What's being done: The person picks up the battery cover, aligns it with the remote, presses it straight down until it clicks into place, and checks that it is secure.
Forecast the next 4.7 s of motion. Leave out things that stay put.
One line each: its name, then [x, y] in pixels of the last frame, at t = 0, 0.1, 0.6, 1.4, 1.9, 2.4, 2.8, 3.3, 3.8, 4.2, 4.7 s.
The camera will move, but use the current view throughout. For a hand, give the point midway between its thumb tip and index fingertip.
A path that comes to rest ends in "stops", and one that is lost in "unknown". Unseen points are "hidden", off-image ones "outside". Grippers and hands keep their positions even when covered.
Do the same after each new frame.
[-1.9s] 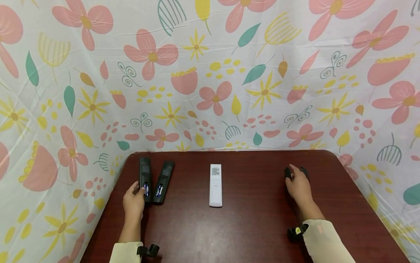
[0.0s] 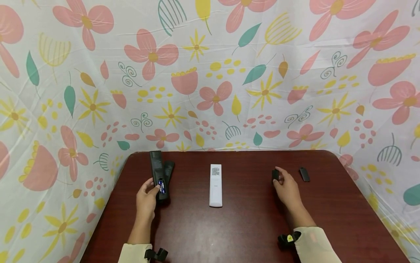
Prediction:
black remote control: [159, 176] [160, 176] [167, 177] [176, 175] [181, 175] [185, 175] [189, 176] [193, 175] [197, 176] [201, 176] [205, 176]
black battery cover: [276, 176] [275, 176] [272, 177] [266, 177] [263, 177] [260, 177] [256, 178] [250, 179] [245, 180] [240, 183] [234, 184]
left hand: [163, 181] [164, 182] [170, 182] [179, 180] [184, 180] [188, 180] [191, 181] [196, 181] [200, 182] [203, 181] [208, 182]
right hand: [283, 173] [282, 173] [279, 174] [273, 173] [271, 172] [267, 173] [263, 174] [257, 175] [252, 176] [246, 179] [241, 180]

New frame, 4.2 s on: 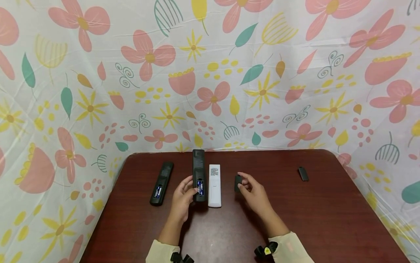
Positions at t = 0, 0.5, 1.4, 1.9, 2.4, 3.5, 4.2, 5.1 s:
black remote control: [199, 176] [204, 176] [210, 177] [213, 178] [214, 179] stops
black battery cover: [238, 183] [232, 184] [221, 187] [216, 189] [215, 189] [214, 195] [216, 197] [217, 197]
left hand: [202, 182] [206, 182] [212, 184] [215, 184] [216, 184] [217, 186] stops
right hand: [245, 179] [239, 180] [228, 182] [224, 184] [222, 185] [226, 182] stops

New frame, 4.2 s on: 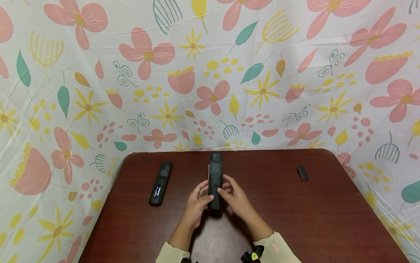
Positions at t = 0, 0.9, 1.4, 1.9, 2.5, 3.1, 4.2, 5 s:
black remote control: [216, 180] [217, 181] [218, 181] [221, 182] [225, 182] [228, 184] stops
black battery cover: [215, 197] [217, 197] [218, 197] [221, 198] [225, 197] [228, 197] [231, 197] [232, 198]
left hand: [219, 188] [219, 188] [221, 189] [223, 189] [228, 191] [232, 193] [237, 196] [239, 196]
right hand: [227, 181] [227, 182] [229, 182] [232, 182] [236, 182] [240, 183] [242, 185] [242, 186]

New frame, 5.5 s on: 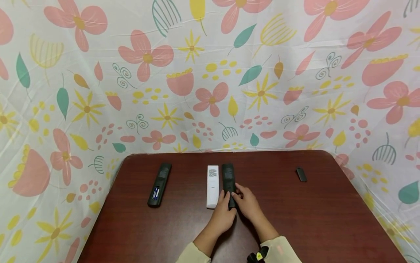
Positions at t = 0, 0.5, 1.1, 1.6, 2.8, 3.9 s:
left hand: [238, 199] [238, 200] [239, 202] [239, 202] [233, 193] [214, 185]
right hand: [241, 188] [241, 189] [241, 189] [241, 190] [244, 185] [250, 182]

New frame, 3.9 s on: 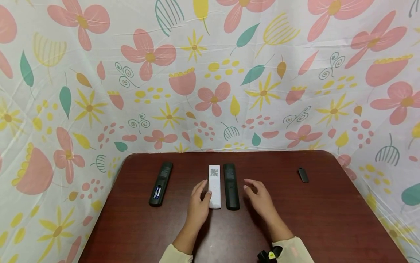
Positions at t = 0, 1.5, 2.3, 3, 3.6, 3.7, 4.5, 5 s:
left hand: [215, 185] [191, 181] [178, 179] [167, 181] [161, 184] [160, 185] [160, 189] [163, 190]
right hand: [251, 182] [272, 177] [285, 174] [294, 174] [303, 174] [304, 174] [312, 176] [312, 175]

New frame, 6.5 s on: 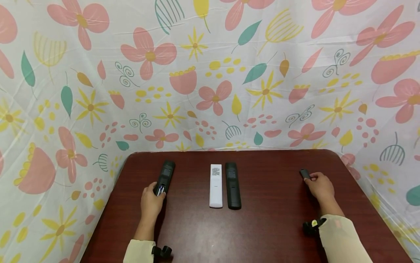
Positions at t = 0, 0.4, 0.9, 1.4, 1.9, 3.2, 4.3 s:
black remote control: [164, 181] [164, 182] [165, 183] [165, 183] [166, 185] [172, 182] [181, 180]
black battery cover: [305, 175] [305, 175] [304, 175] [299, 175] [295, 173] [289, 173] [281, 174]
left hand: [166, 187] [166, 187] [165, 185] [164, 186] [165, 186] [176, 184] [185, 183]
right hand: [316, 178] [316, 178] [316, 177] [310, 177] [305, 176] [297, 175] [288, 171]

